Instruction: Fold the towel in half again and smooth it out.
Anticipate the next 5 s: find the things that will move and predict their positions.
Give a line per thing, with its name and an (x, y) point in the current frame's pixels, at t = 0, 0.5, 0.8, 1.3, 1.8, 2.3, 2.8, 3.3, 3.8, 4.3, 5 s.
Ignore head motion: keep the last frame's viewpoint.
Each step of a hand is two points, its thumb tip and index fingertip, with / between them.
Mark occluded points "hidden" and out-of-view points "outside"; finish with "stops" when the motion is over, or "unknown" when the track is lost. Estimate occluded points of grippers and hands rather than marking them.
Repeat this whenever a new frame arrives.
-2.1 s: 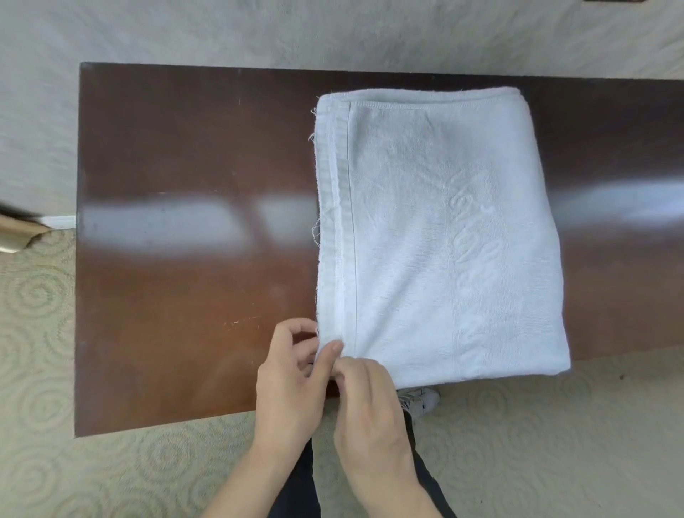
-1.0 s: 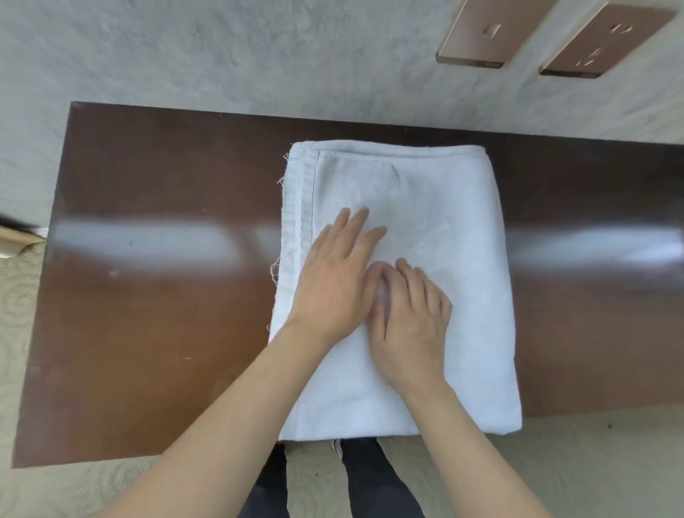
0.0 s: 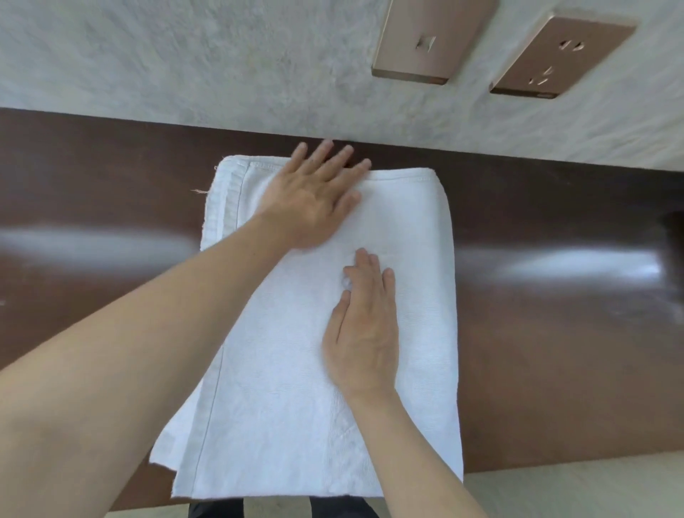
white embroidered towel: (321, 320) (321, 320) (321, 320) (321, 320) (321, 320) (321, 320) (321, 320) (321, 320) (321, 320) (326, 335) (354, 311)
left hand: (355, 189)/(363, 157) (386, 284)/(371, 230) (385, 290)/(366, 232) (387, 289)/(367, 231) (383, 324)/(366, 269) (387, 390)/(381, 335) (384, 394)/(379, 338) (383, 387)/(338, 338) (378, 375)/(322, 334) (408, 412)/(348, 391) (406, 399)/(349, 379)
right hand: (353, 294)/(346, 274) (403, 228)/(397, 200) (386, 223)/(393, 184) (400, 279)/(414, 237) (421, 303)/(439, 261) (408, 381)/(416, 331) (400, 388)/(410, 335) (374, 255)/(356, 220) (384, 212)/(372, 181) (391, 190)/(405, 185) (434, 190)/(440, 187)

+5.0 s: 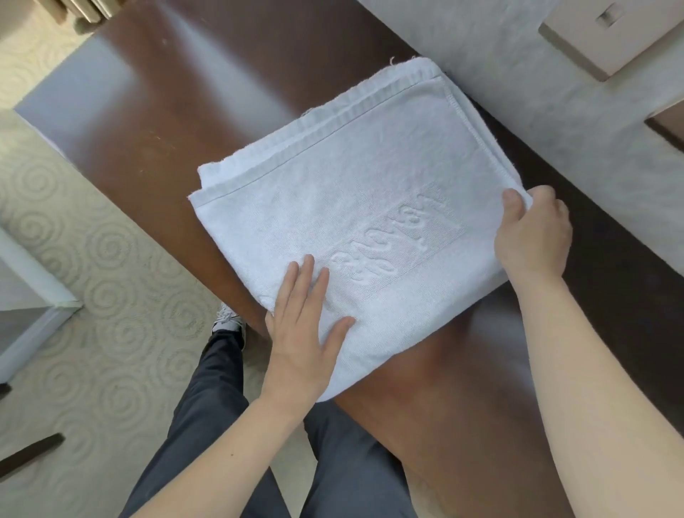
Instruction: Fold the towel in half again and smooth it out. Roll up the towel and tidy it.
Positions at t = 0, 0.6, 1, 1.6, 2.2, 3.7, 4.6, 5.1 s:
white embroidered towel: (366, 219) (423, 247) (392, 250) (395, 237) (431, 215) (480, 182) (475, 188) (477, 189)
left hand: (349, 315)/(322, 265) (336, 274)/(351, 216) (301, 233)/(336, 192) (284, 257)/(313, 235) (322, 234)/(354, 197) (400, 105)/(417, 92) (411, 90)/(385, 110) (429, 89)/(380, 102)
right hand: (515, 187)/(526, 196) (527, 350)/(528, 367) (439, 385)/(444, 400) (404, 352)/(445, 350) (393, 307)/(407, 283) (598, 258)/(591, 260) (593, 275)/(587, 284) (591, 264)/(595, 297)

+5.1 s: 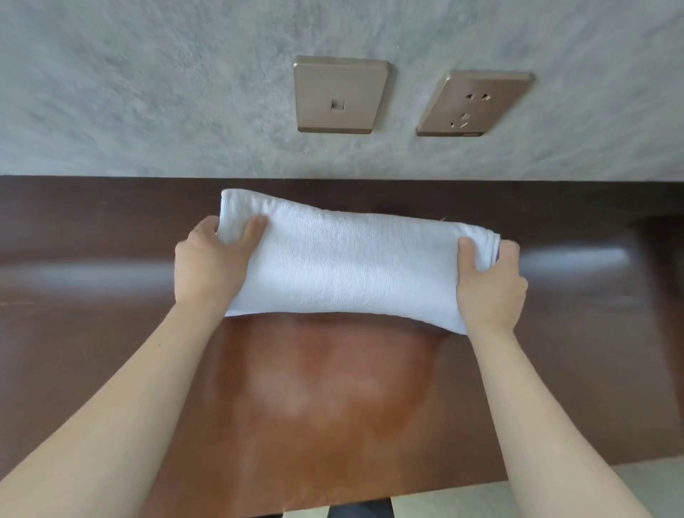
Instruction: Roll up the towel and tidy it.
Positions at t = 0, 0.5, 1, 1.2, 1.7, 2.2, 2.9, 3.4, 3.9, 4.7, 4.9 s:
white embroidered towel: (358, 264) (352, 265) (355, 264) (354, 264) (353, 263) (342, 266) (76, 221) (58, 215) (57, 211) (47, 219) (47, 219)
left hand: (258, 213)/(229, 245) (377, 257)/(361, 220) (349, 253)/(324, 194) (340, 247)/(312, 190) (294, 228)/(264, 184) (232, 213)/(205, 234) outside outside (35, 197)/(43, 175) (15, 198)/(22, 160) (32, 219)/(41, 164)
right hand: (469, 240)/(490, 253) (441, 235)/(454, 215) (393, 252)/(406, 212) (390, 251)/(407, 214) (444, 245)/(450, 215) (445, 236)/(479, 228) (194, 179)/(247, 170) (183, 167)/(241, 164) (85, 203)/(119, 180) (56, 208)/(98, 167) (66, 224)/(127, 177)

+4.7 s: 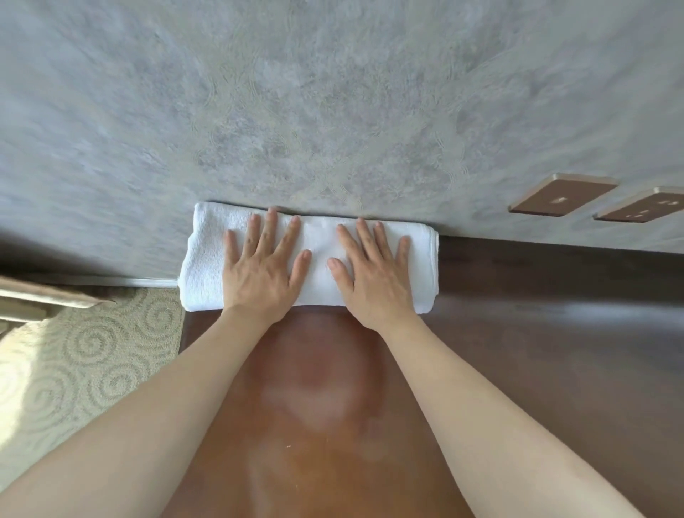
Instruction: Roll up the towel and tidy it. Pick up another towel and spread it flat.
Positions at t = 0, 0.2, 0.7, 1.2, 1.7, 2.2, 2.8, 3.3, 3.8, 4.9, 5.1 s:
left hand: (305, 250)/(290, 217) (355, 274)/(335, 228) outside outside outside outside outside outside outside outside outside
right hand: (333, 260)/(343, 226) (380, 280)/(392, 242) outside outside outside outside outside outside outside unknown

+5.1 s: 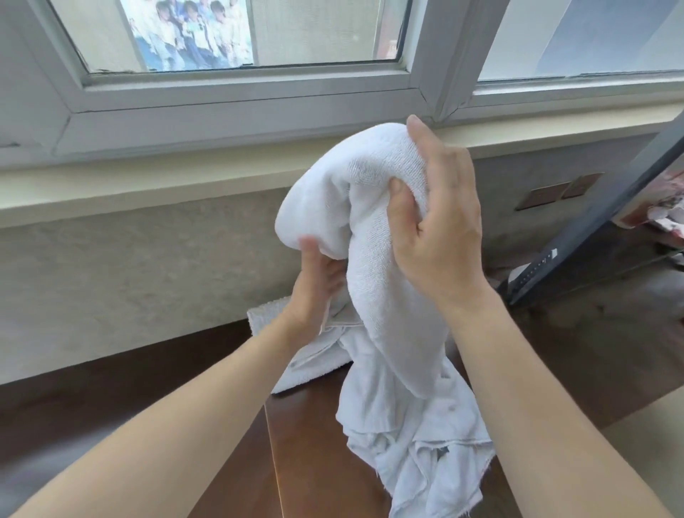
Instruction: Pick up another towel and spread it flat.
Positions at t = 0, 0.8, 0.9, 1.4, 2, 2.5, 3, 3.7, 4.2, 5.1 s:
white frayed towel: (374, 230) outside outside outside outside outside outside outside outside outside
left hand: (313, 225)/(354, 239) outside outside outside outside outside outside outside outside outside
right hand: (405, 179)/(422, 125) outside outside outside (21, 493)/(44, 453) (53, 482)/(86, 447) outside outside outside outside

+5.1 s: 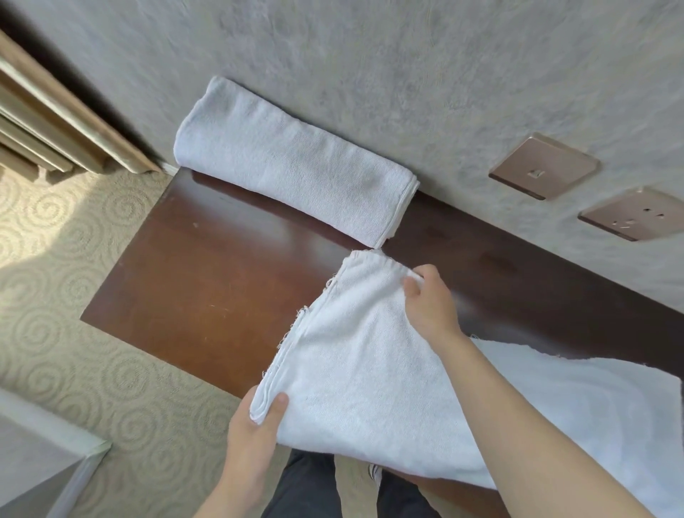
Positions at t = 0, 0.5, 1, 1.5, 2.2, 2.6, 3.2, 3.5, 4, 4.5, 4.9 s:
white frayed towel: (449, 395) (444, 383) (458, 395) (465, 403) (468, 391) (523, 428) (561, 430) (525, 410) (549, 423) (537, 411) (543, 412)
left hand: (287, 391)/(281, 378) (275, 387)/(271, 373) (276, 373)/(272, 365) (454, 367)/(448, 324) (619, 428)/(588, 381) (665, 408)/(597, 383) outside (658, 401)/(659, 361) outside (645, 388)/(622, 355) (639, 413)/(614, 398)
right hand: (407, 275)/(412, 279) (351, 259)/(356, 251) (424, 326)/(447, 302) (508, 361)/(508, 344) (634, 501)/(613, 508) outside outside outside outside outside (625, 517)/(619, 493)

